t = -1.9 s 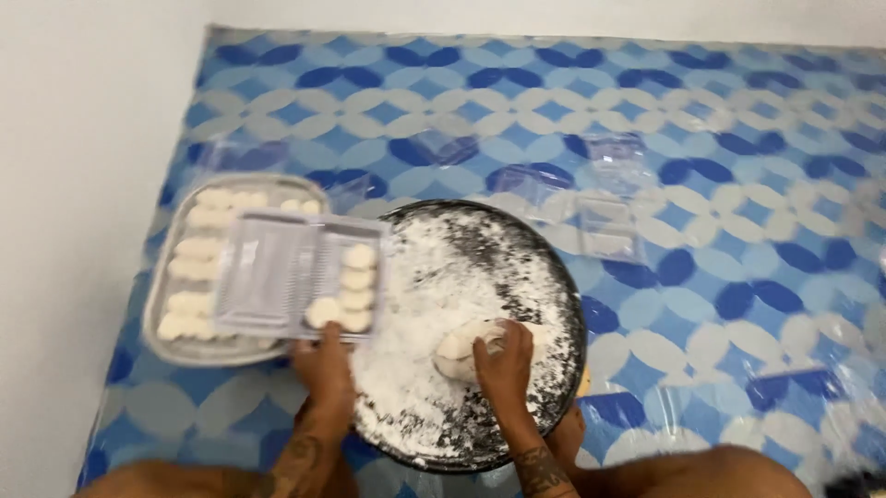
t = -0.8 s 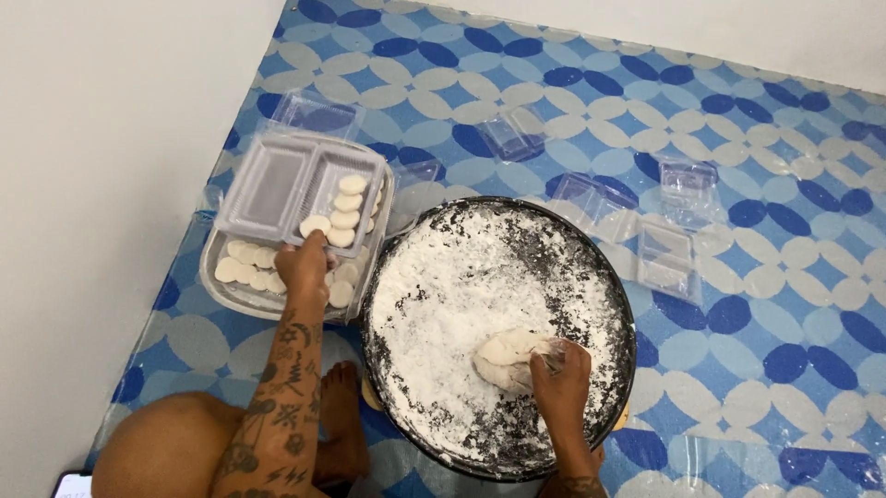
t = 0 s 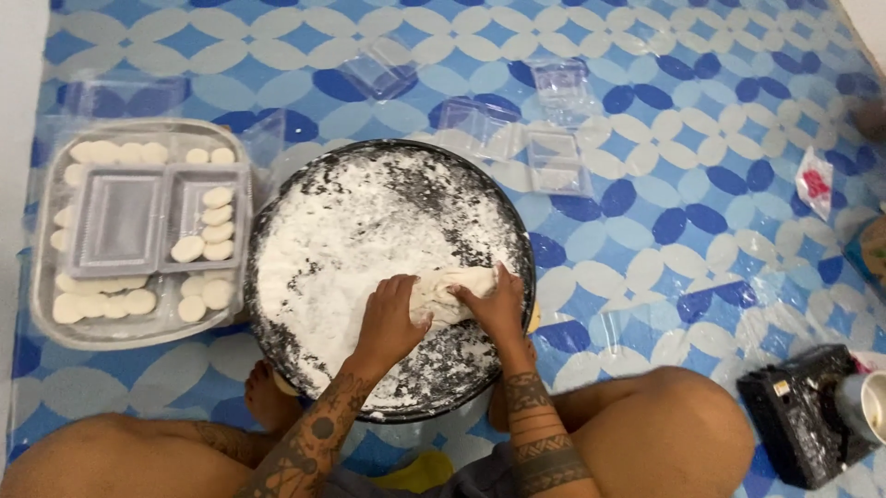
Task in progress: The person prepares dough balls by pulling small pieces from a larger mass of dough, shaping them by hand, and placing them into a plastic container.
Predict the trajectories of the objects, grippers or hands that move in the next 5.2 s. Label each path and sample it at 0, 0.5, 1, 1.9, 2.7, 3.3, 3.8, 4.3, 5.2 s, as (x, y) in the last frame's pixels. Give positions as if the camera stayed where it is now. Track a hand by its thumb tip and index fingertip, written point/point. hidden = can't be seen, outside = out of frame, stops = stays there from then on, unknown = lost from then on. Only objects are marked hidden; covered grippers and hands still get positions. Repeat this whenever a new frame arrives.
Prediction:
large mass of white dough: (446, 295) (456, 299) (498, 272) (445, 294) (446, 281) (453, 241) (463, 286) (467, 293) (447, 303)
left hand: (430, 318)/(419, 282) (441, 322)/(439, 270) (479, 309)/(470, 254) (458, 239)/(443, 279) (438, 224)/(448, 262) (464, 258)/(419, 223) (481, 253)/(465, 256) (492, 279)/(477, 288) (461, 252)/(447, 291)
right hand: (453, 289)/(501, 265) (456, 287)/(476, 287) (494, 262)/(502, 250) (486, 228)/(454, 239) (465, 222)/(430, 234) (477, 216)/(447, 226) (470, 214)/(454, 246) (488, 221)/(466, 247) (458, 248)/(443, 257)

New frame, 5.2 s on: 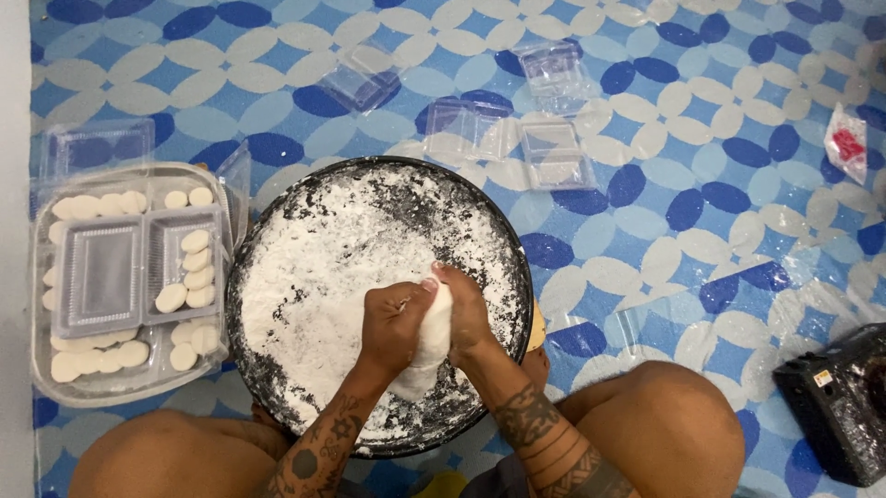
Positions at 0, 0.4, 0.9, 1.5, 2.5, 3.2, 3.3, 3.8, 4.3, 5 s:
large mass of white dough: (429, 336) (426, 325) (423, 316) (440, 297) (436, 301) (429, 308) (425, 314) (431, 317) (443, 325) (394, 297)
left hand: (436, 284)/(425, 327) (420, 279)/(420, 314) (402, 285)/(417, 328) (414, 278)/(404, 268) (399, 284)/(396, 276) (403, 254)/(408, 284) (416, 245)/(392, 286) (415, 293)/(418, 277) (412, 302)/(433, 294) (417, 274)/(357, 269)
right hand: (439, 272)/(425, 283) (446, 256)/(437, 260) (420, 284)/(413, 297) (460, 252)/(440, 265) (507, 259)/(479, 272) (479, 266)/(457, 280) (462, 272)/(453, 297) (467, 257)/(458, 276) (461, 256)/(453, 268) (448, 282)/(486, 251)

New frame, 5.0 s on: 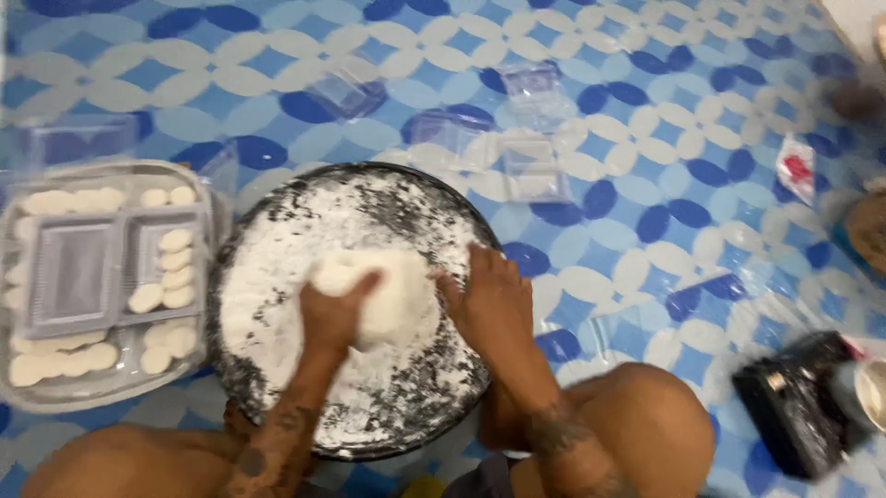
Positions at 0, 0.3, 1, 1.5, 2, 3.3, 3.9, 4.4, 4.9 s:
large mass of white dough: (379, 295) (304, 261) (398, 307) (403, 311) (404, 303) (410, 305) (418, 298) (418, 344) (404, 321)
left hand: (403, 272)/(342, 267) (298, 238)/(267, 233) (424, 296)/(407, 278) (398, 299)/(391, 277) (428, 293)/(390, 268) (386, 290)/(398, 304) (417, 306)/(388, 279) (412, 310)/(426, 306) (359, 260)/(375, 256)
right hand: (435, 278)/(472, 250) (400, 407)/(417, 405) (430, 276)/(440, 266) (418, 262)/(391, 263) (415, 294)/(395, 285) (440, 259)/(396, 280) (436, 308)/(463, 258) (423, 289)/(417, 322) (439, 272)/(422, 275)

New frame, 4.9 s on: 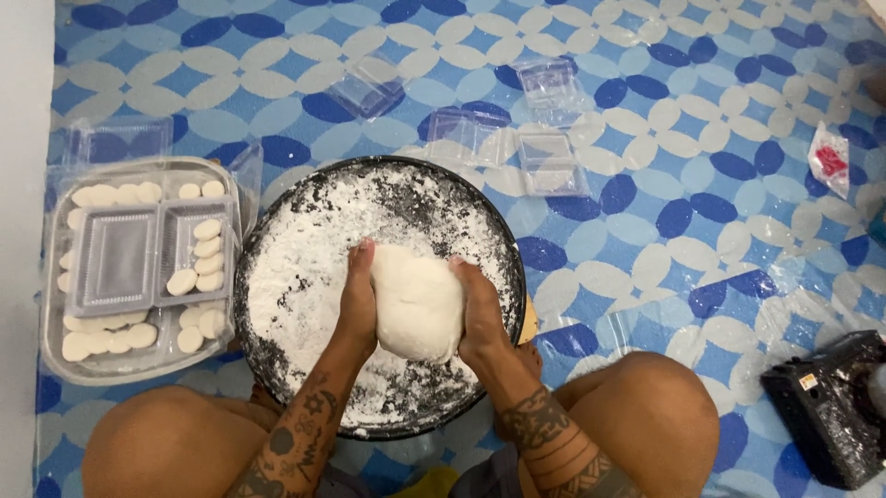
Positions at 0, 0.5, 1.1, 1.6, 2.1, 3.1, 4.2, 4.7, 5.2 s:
large mass of white dough: (417, 303) (407, 268) (425, 312) (424, 326) (440, 282) (442, 330) (448, 332) (414, 282) (437, 309)
left hand: (374, 242)/(391, 243) (412, 243)/(377, 247) (422, 288)/(426, 297) (415, 276)/(415, 284) (432, 253)/(415, 234) (448, 306)/(462, 295) (440, 310)/(421, 285) (380, 261)/(371, 280) (447, 309)/(433, 275)
right hand: (449, 256)/(435, 262) (423, 244)/(444, 246) (435, 274)/(426, 279) (441, 311)/(417, 299) (454, 245)/(461, 235) (460, 289)/(411, 271) (484, 234)/(432, 275) (421, 272)/(456, 243) (466, 280)/(448, 281)

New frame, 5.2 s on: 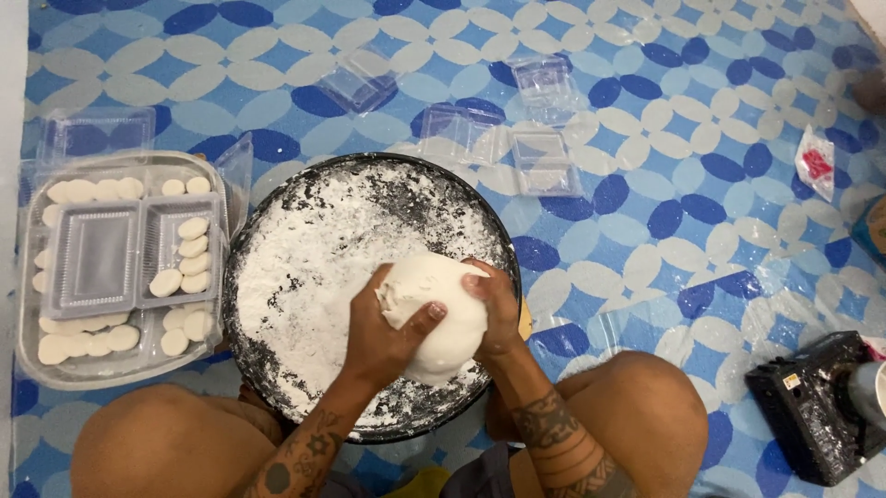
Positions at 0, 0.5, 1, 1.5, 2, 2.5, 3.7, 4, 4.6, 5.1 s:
large mass of white dough: (433, 314) (432, 337) (402, 303) (422, 289) (382, 293) (382, 305) (384, 288) (396, 306) (364, 291) (364, 291)
small piece of white dough: hidden hidden hidden hidden hidden hidden (455, 323) (433, 303) (423, 301) (440, 289)
left hand: (445, 315)/(429, 278) (432, 330)/(445, 309) (339, 263)/(379, 260) (393, 275)/(363, 243) (400, 300)/(359, 257) (391, 309)/(399, 279) (404, 323)/(394, 271) (415, 345)/(393, 265) (410, 319)/(416, 290) (431, 316)/(423, 311)
right hand: (464, 284)/(445, 285) (456, 273)/(415, 271) (473, 236)/(418, 260) (422, 265)/(435, 247) (390, 328)/(386, 287) (391, 309)/(399, 304) (452, 340)/(465, 308) (435, 315)/(439, 289) (409, 302)/(409, 301) (443, 282)/(429, 288)

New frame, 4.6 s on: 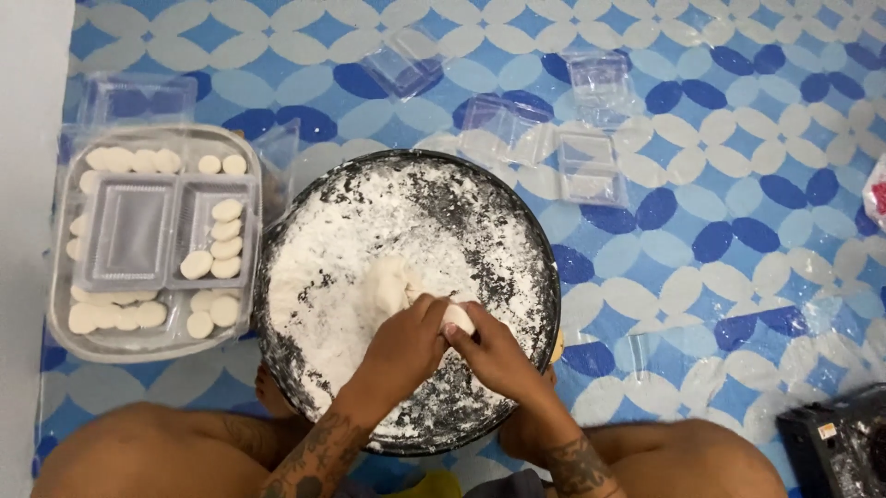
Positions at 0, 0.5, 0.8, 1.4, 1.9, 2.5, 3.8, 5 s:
small piece of white dough: (457, 320) (474, 305) (487, 295) (485, 273) (444, 308) (418, 271) (383, 261) (488, 283)
left hand: (440, 335)/(449, 305) (461, 332)/(453, 325) (477, 321)/(467, 328) (445, 272)/(466, 308) (461, 311)/(458, 298) (438, 261)/(432, 265) (391, 272)/(372, 248) (479, 330)/(482, 277)
right hand: (444, 322)/(442, 318) (479, 300)/(462, 303) (490, 288)/(476, 291) (499, 260)/(469, 271) (468, 300)/(448, 305) (441, 264)/(428, 266) (455, 350)/(452, 338) (476, 290)/(490, 295)

